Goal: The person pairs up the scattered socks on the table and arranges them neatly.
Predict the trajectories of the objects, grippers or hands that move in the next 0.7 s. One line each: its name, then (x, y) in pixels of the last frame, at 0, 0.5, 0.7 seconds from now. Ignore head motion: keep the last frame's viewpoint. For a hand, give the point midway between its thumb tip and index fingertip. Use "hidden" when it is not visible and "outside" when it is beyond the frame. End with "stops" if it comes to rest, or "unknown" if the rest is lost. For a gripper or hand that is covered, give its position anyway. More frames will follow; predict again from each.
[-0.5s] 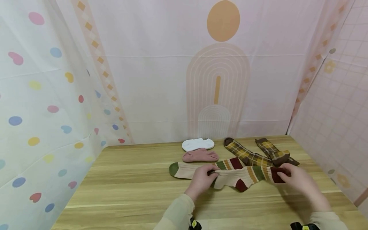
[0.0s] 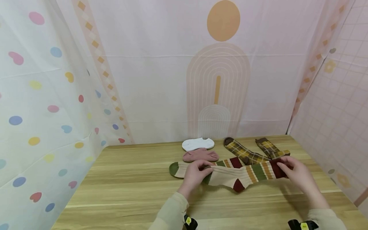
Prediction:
beige striped sock with green toe: (242, 176) (235, 173) (232, 171)
left hand: (204, 166) (195, 163) (192, 161)
right hand: (267, 162) (262, 158) (260, 157)

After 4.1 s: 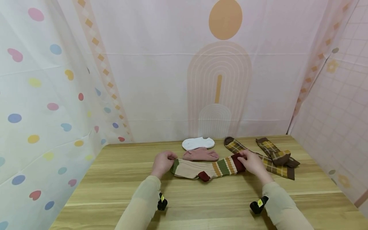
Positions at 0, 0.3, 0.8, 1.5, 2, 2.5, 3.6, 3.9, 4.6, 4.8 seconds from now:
left hand: (166, 159) (166, 160) (171, 157) (190, 171) (191, 178) (189, 180) (188, 180) (189, 178) (189, 173) (190, 172)
right hand: (230, 156) (229, 155) (229, 151) (219, 165) (216, 169) (215, 168) (214, 164) (218, 161) (230, 160) (233, 160)

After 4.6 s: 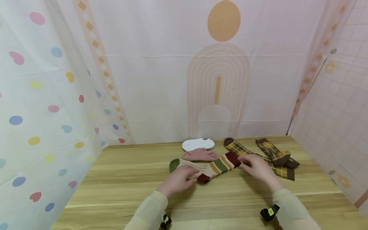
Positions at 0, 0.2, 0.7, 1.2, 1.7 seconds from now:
brown and yellow plaid sock: (244, 151) (244, 151) (244, 151) (247, 157) (245, 160)
left hand: (189, 174) (190, 173) (194, 174) (198, 174) (201, 172)

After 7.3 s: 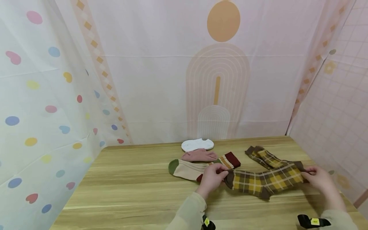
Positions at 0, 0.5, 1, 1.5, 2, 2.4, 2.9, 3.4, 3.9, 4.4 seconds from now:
brown and yellow plaid sock: (263, 183) (262, 184) (259, 183) (251, 184) (237, 185) (226, 186) (214, 190) (209, 197) stops
left hand: (219, 171) (217, 171) (214, 170) (205, 168) (193, 167) (182, 167) (171, 170) (165, 178) (163, 181) (162, 179)

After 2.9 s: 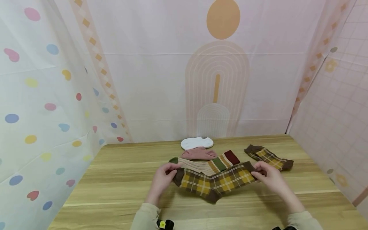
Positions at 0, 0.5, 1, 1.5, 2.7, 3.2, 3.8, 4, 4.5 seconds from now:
brown and yellow plaid sock: (212, 187) (207, 193) stops
left hand: (170, 168) (165, 175) (163, 178) (161, 176) (165, 171) (172, 171) (179, 174) (181, 174) (185, 176)
right hand: (243, 171) (234, 176) (233, 177) (234, 176) (257, 157) (257, 156) (256, 158) stops

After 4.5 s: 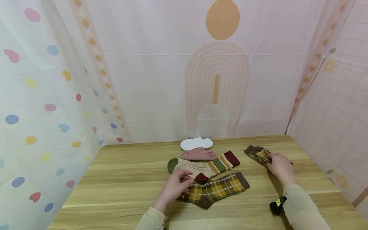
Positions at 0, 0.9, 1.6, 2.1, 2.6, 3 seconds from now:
brown and yellow plaid sock: (265, 157) (266, 159) (268, 157) (266, 161) (258, 170) (256, 171)
left hand: (185, 176) (202, 176) (211, 176) (211, 175) (211, 174) (214, 172)
right hand: (258, 160) (263, 158) (268, 154) (267, 156) (253, 163) (249, 165)

